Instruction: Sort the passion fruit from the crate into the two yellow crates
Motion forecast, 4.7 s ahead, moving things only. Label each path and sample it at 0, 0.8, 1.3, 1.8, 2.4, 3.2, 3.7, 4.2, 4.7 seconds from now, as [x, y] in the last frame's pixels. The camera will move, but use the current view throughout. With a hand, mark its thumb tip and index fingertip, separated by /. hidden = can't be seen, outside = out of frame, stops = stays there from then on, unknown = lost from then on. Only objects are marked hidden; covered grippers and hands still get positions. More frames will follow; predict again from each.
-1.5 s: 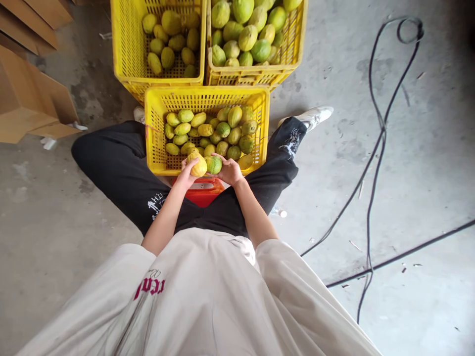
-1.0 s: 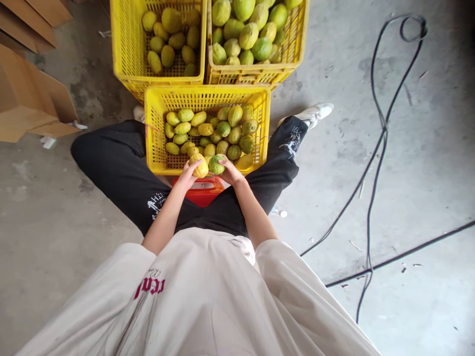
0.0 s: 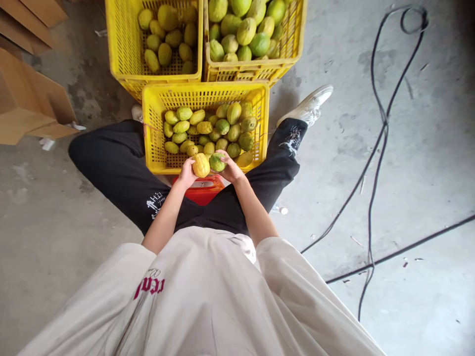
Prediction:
right hand: [216, 159]/[216, 153] [212, 155]/[214, 156] [219, 150]/[218, 153] [215, 150]/[220, 156] [217, 152]/[218, 152] [216, 153]/[220, 152] [221, 151]/[221, 152] [218, 152]/[223, 152] [219, 157]/[220, 153]

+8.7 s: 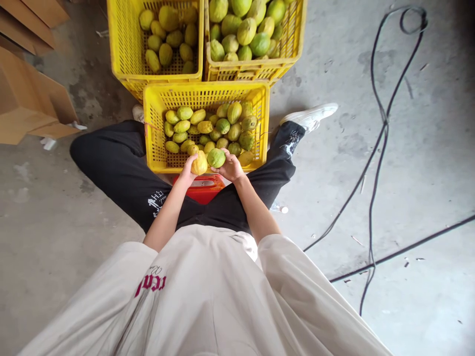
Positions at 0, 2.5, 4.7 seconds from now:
yellow passion fruit: hidden [200, 164] [185, 136]
green passion fruit: [216, 158] [218, 163] [237, 80]
right hand: [221, 151]/[221, 151] [219, 155]/[217, 154] [233, 70]/[229, 81]

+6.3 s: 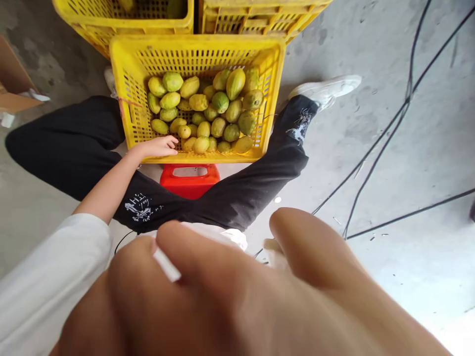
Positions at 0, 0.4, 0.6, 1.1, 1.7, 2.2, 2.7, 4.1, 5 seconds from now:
yellow-green passion fruit: [189, 144] [189, 144] [189, 144] [180, 139] [179, 139] [177, 142] [192, 145] [198, 141] [201, 143]
yellow-green passion fruit: [201, 144] [201, 144] [201, 144] [201, 144] [203, 140] [209, 135] hidden [220, 140] [218, 140]
left hand: [177, 156]/[180, 144] [193, 148]/[190, 123] [190, 147]/[187, 123] [185, 146]/[180, 138] [187, 138]/[182, 132] [178, 127]/[179, 119] [197, 129]/[192, 125] [206, 134]/[200, 120] [208, 135]/[204, 124]

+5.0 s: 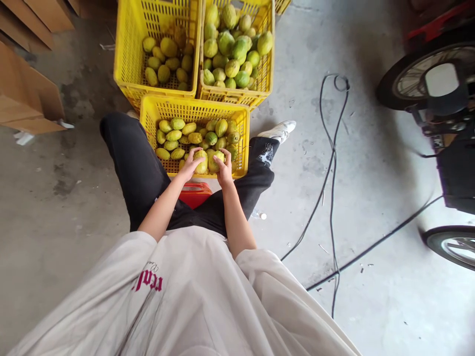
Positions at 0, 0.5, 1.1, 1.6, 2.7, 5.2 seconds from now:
left hand: [205, 157]/[202, 149] [199, 153]/[196, 149] [196, 156]/[195, 152] [198, 155]/[192, 153] [195, 158]/[193, 153] [194, 158]/[191, 155]

